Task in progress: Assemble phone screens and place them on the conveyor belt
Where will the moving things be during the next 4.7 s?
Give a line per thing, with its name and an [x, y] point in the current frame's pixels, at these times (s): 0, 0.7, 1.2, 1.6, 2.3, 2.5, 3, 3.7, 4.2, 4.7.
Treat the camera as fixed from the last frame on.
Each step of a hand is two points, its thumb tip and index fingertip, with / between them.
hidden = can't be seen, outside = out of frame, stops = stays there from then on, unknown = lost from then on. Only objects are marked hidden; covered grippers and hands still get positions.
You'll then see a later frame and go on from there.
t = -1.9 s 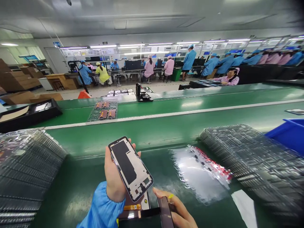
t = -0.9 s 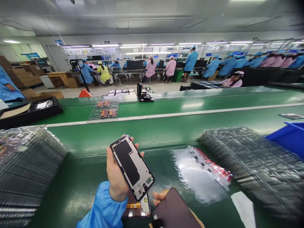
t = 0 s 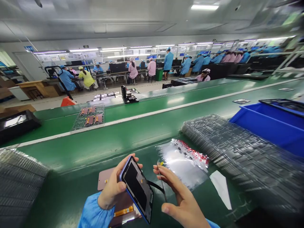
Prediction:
blue-edged phone frame: [137, 189] [138, 186] [139, 188] [138, 188] [138, 187] [137, 187] [144, 187] [139, 167] [146, 160] [146, 161]
phone screen with brown backing: [162, 184] [149, 189] [150, 190] [149, 190] [149, 191] [148, 191] [145, 185] [139, 167] [146, 160] [146, 161]
left hand: [124, 183]/[133, 156] [139, 204]/[140, 165] [140, 204]/[140, 166] [142, 202]/[141, 166] [140, 211]/[140, 167] [139, 212]/[140, 166] [128, 173]/[136, 160] [126, 167]/[139, 171] [143, 183]/[137, 193] [141, 184]/[136, 193]
right hand: [163, 210]/[158, 170] [145, 211]/[145, 176] [145, 211]/[145, 177] [144, 214]/[145, 177] [143, 217]/[143, 179] [143, 222]/[144, 179] [146, 204]/[149, 167] [153, 184]/[146, 185] [158, 178]/[152, 182] [163, 177]/[152, 182]

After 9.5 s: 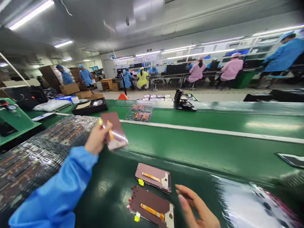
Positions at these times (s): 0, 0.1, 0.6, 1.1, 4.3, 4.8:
bunch of brown-backed phone screens: [114, 130] [136, 157] [152, 191] [150, 206] hidden [162, 195]
phone screen with brown backing: hidden hidden hidden hidden [165, 174] [177, 177]
clear protective film: hidden hidden hidden hidden outside [255, 212]
left hand: [111, 123]/[111, 124] [133, 145]/[131, 145] [146, 189]/[145, 186] [117, 160]/[121, 163] [166, 159]/[164, 161] [173, 156]/[175, 159]

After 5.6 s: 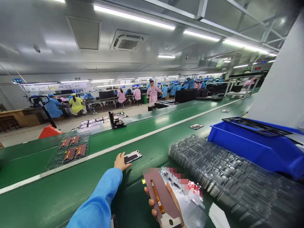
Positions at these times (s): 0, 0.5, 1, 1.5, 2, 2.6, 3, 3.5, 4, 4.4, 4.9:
blue-edged phone frame: [133, 156] [116, 165] outside hidden hidden outside outside outside outside outside outside
phone screen with brown backing: [161, 199] [160, 203] outside outside outside outside outside outside outside outside outside
left hand: [130, 159]/[128, 154] [115, 158]/[110, 151] outside/[92, 226] outside outside outside outside outside outside outside outside
right hand: [167, 182]/[147, 186] [164, 185]/[147, 185] outside/[140, 215] outside outside outside outside outside outside outside outside

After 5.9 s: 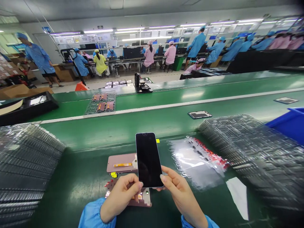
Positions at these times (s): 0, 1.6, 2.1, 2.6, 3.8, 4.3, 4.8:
blue-edged phone frame: [149, 160] [106, 138] [48, 137] stops
phone screen with brown backing: [149, 160] [106, 138] [48, 137] stops
phone screen with brown backing: hidden [126, 196] [133, 165] [145, 178] [146, 180] [140, 162] [145, 158]
clear protective film: hidden hidden hidden hidden hidden [180, 199] [187, 157]
left hand: [144, 182]/[138, 192] [104, 126]/[102, 125] [134, 173]/[134, 167] [144, 176]/[148, 169] [146, 171]/[154, 180] [141, 146]/[139, 149] [140, 141]/[141, 142]

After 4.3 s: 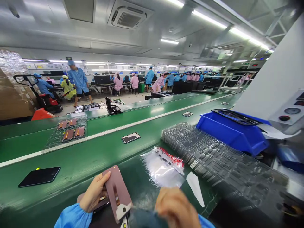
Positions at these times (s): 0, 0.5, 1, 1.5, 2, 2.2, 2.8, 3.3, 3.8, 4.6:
blue-edged phone frame: [131, 137] [131, 137] [131, 137] [114, 141] [99, 187] [97, 216] [89, 225] [86, 219] [88, 218] [84, 221]
phone screen with brown backing: [117, 192] [122, 186] [148, 170] [150, 167] [146, 177] [143, 194] [133, 212] [133, 213] [128, 216] [130, 218]
clear protective film: [145, 214] [159, 170] hidden hidden hidden hidden hidden hidden hidden hidden
left hand: [115, 172]/[114, 176] [113, 167]/[115, 167] [133, 147]/[135, 152] [112, 144]/[110, 141] [93, 183]/[96, 166] [94, 223]/[104, 186] outside/[111, 190] outside/[112, 190] outside/[113, 190] outside/[114, 189]
right hand: [165, 209]/[157, 212] [160, 150]/[161, 148] [151, 158]/[136, 163] [152, 156]/[140, 159] [148, 177]/[141, 161] [143, 207]/[134, 177] outside/[124, 200] outside/[122, 200] outside/[120, 203] outside/[119, 206]

